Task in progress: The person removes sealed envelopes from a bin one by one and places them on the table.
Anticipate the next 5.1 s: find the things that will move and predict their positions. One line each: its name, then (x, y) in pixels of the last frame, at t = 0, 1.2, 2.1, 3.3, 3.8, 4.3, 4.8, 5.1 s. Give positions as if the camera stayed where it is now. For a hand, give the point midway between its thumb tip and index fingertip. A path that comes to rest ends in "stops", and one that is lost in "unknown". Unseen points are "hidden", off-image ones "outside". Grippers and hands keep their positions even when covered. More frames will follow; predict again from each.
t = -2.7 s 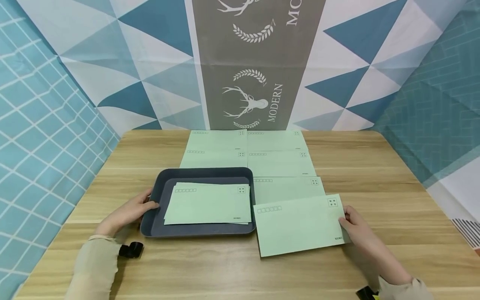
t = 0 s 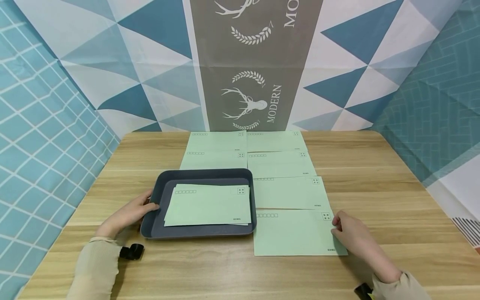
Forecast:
light green envelope: (298, 232) (294, 248) stops
light green envelope: (209, 204) (209, 204) (209, 204) (208, 205) (208, 204) (204, 211) (203, 214) (202, 216)
right hand: (332, 230) (262, 208) (232, 203) (233, 203) (232, 204) (233, 200) (236, 202) (236, 207)

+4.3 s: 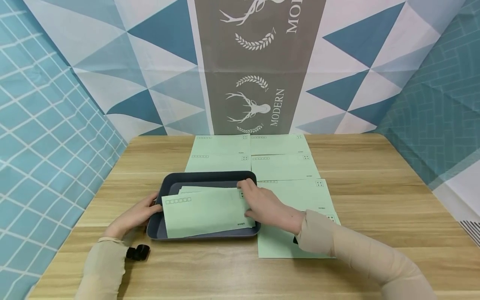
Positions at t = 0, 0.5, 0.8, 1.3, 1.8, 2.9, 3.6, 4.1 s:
light green envelope: (209, 212) (208, 215) (207, 217) (205, 219) (202, 225) (235, 187) (269, 161) (282, 152)
right hand: (237, 202) (240, 203) (240, 208) (241, 219) (240, 221) (268, 178) (298, 160) (313, 154)

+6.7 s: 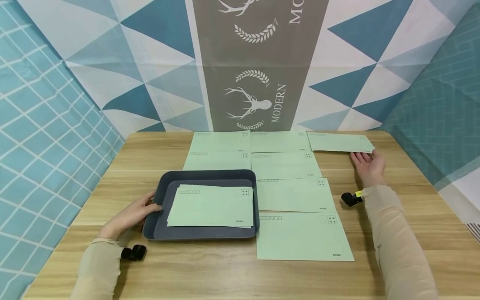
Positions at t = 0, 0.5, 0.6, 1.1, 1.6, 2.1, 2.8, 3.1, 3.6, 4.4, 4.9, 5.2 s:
right hand: (374, 148) (371, 146) (370, 146) (351, 137) (275, 161) (237, 196) (239, 204) (237, 202) (240, 205) (243, 206) (236, 210) (236, 202)

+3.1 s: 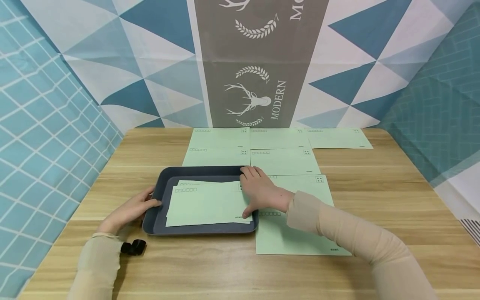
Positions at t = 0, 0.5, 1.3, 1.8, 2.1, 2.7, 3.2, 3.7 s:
light green envelope: (209, 203) (210, 205) (208, 207) (206, 208) (207, 205) (220, 185) (243, 170) (271, 158)
right hand: (237, 198) (239, 202) (242, 202) (235, 206) (236, 199) (250, 178) (276, 168) (304, 154)

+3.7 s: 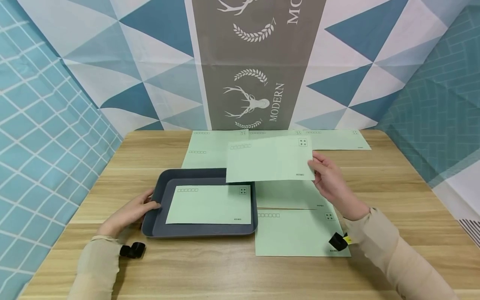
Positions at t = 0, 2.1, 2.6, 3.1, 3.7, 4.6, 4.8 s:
light green envelope: (270, 159) hidden (351, 158) (348, 161) (345, 163) stops

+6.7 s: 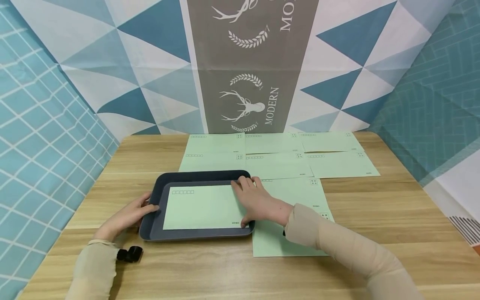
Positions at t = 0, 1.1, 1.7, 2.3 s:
light green envelope: (207, 207) (200, 217) (199, 221) (209, 207)
right hand: (230, 206) (229, 202) (238, 221) (249, 202)

